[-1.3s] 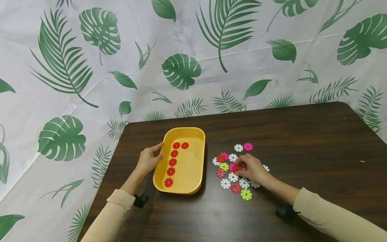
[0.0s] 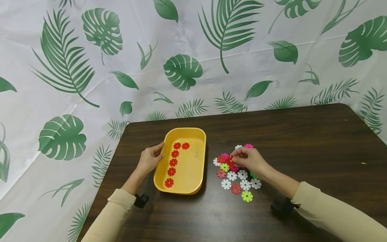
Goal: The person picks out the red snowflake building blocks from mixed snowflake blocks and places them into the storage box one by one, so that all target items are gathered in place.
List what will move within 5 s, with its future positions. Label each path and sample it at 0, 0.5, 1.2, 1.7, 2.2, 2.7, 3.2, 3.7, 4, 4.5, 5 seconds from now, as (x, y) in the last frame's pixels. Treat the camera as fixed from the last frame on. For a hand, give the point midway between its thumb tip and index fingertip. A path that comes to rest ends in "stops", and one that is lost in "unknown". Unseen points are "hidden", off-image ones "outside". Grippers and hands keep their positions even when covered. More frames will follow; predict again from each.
red snowflake block: (230, 161) (205, 150) (182, 148) (183, 152) stops
right hand: (234, 158) (209, 147) (185, 146) (185, 148) (185, 149) (187, 149) (186, 149) (186, 146) (186, 140) (199, 134) (215, 138)

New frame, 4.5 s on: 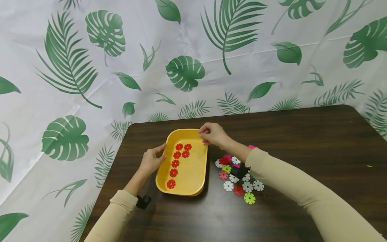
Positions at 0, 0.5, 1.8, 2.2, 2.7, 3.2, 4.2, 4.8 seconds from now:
red snowflake block: (224, 161) (224, 161) (224, 161) (224, 161) (224, 160) (224, 161) (223, 161) (214, 152)
right hand: (201, 135) (217, 139) (225, 157) (225, 159) (226, 160) (226, 160) (226, 158) (217, 149)

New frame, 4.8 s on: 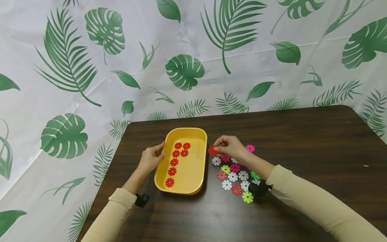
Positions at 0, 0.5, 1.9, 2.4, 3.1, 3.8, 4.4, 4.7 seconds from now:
red snowflake block: (213, 151) (190, 150) (182, 161) stops
right hand: (216, 148) (193, 148) (184, 158) (185, 157) (185, 157) (185, 150) (201, 147) (210, 148)

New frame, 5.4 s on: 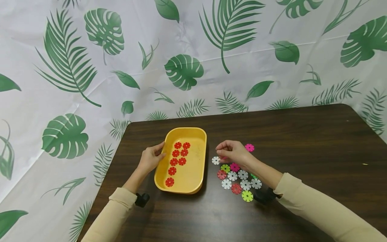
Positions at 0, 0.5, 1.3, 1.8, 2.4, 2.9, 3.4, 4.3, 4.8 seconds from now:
red snowflake block: (236, 189) (236, 189) (236, 189) (236, 189) (236, 189) (236, 188) (235, 187) (234, 184) (226, 174)
right hand: (219, 151) (225, 158) (235, 177) (235, 184) (235, 187) (236, 189) (236, 188) (235, 182) (228, 172)

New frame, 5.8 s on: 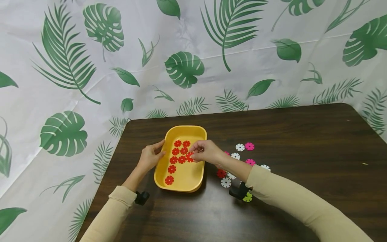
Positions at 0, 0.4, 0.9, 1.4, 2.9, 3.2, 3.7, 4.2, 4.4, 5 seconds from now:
red snowflake block: (190, 157) (182, 156) (179, 159) (181, 168) stops
right hand: (193, 155) (185, 155) (181, 159) (182, 165) (182, 166) (182, 166) (180, 160) (186, 150) (194, 145) (215, 146)

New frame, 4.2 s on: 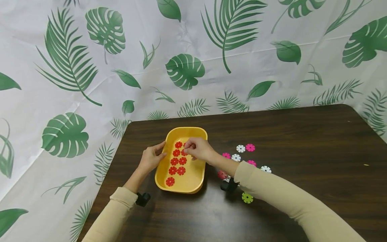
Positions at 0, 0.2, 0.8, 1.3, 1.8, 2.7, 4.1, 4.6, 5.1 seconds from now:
right hand: (187, 151) (195, 147) (215, 147) (221, 156) (223, 162) (223, 171) stops

